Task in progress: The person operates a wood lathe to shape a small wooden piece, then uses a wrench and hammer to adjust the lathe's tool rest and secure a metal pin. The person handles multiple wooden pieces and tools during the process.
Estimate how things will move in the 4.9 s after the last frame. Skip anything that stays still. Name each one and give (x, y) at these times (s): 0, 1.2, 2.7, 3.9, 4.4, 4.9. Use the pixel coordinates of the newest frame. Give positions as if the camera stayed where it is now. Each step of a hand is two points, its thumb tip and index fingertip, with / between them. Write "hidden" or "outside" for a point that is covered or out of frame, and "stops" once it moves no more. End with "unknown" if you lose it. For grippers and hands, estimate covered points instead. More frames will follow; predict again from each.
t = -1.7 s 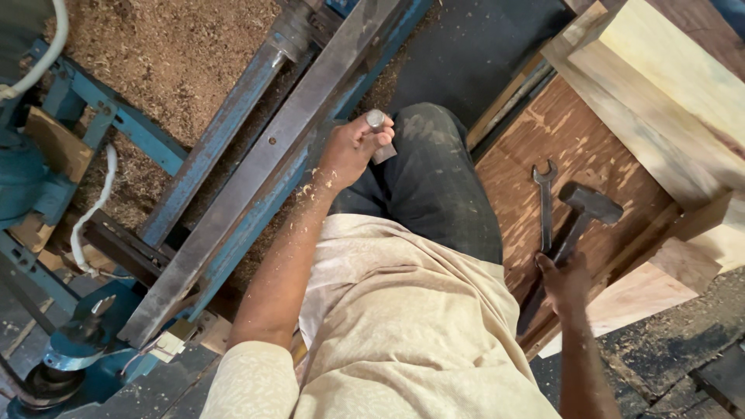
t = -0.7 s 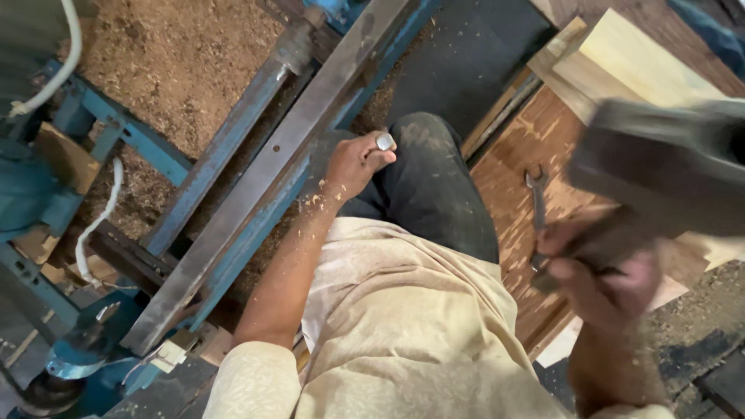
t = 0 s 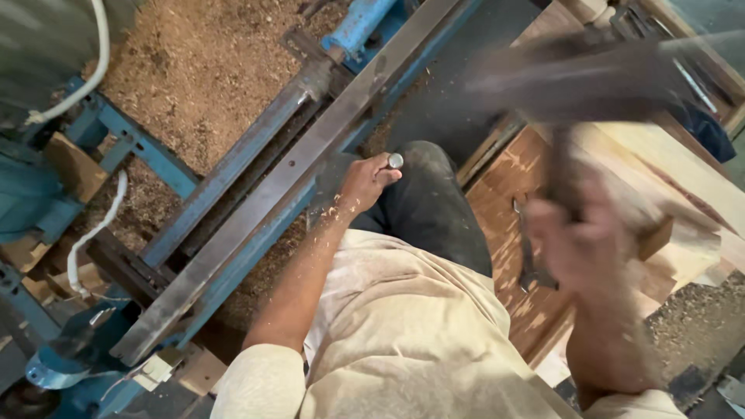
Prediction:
dark metal hammer: (565, 116) (457, 156) (569, 207) (560, 250) stops
round-headed metal pin: (395, 162) (395, 159) (451, 144) (535, 218) hidden hidden
left hand: (400, 172)/(392, 164) (397, 171)/(395, 158) (434, 134)/(443, 122) (401, 195)/(391, 163) (409, 194)/(396, 166) (283, 101)/(282, 103)
right hand: (528, 197)/(551, 166) (461, 199)/(474, 177) (551, 231)/(556, 232) (535, 229)/(539, 228) (527, 199)/(535, 191) (389, 62)/(391, 39)

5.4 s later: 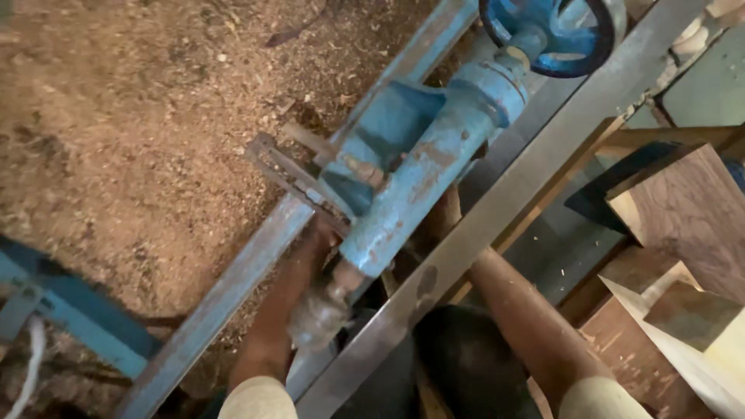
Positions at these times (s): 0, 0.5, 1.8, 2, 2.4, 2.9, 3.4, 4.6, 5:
open-ended steel wrench: (562, 357) (562, 357) (562, 357) (562, 357) (562, 357) (562, 357) (583, 338) (531, 363) (496, 291)
left hand: (360, 183)/(359, 184) (384, 147)/(381, 150) (354, 189)/(348, 187) (330, 232)/(324, 227) (294, 324)/(281, 309) (503, 416)/(499, 371) (471, 402)/(479, 369) (409, 382)/(395, 344) (416, 390)/(401, 350)
right hand: (424, 186)/(403, 167) (442, 177)/(407, 164) (434, 147)/(400, 139) (370, 151)/(369, 131) (433, 265)/(438, 252) outside/(649, 418) (604, 400)/(610, 393) (541, 401)/(547, 392) (524, 382)/(521, 365)

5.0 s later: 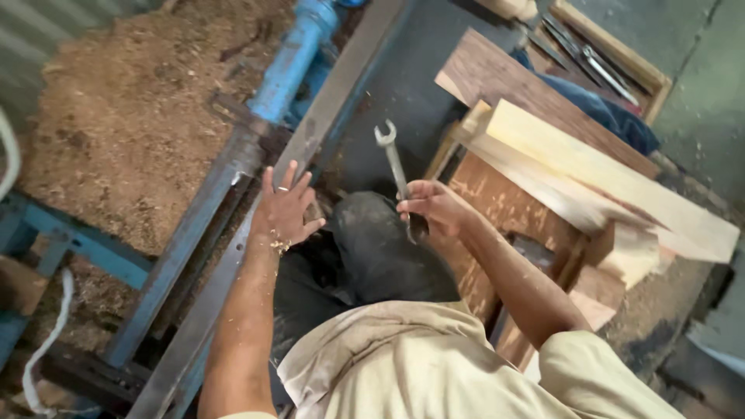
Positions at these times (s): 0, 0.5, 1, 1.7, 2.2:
open-ended steel wrench: (398, 177) (381, 146) (381, 103) (349, 167) (385, 144)
right hand: (406, 206)/(404, 197) (392, 157)/(389, 155) (380, 103)/(379, 101) (348, 148)/(345, 155) (375, 133)/(378, 140)

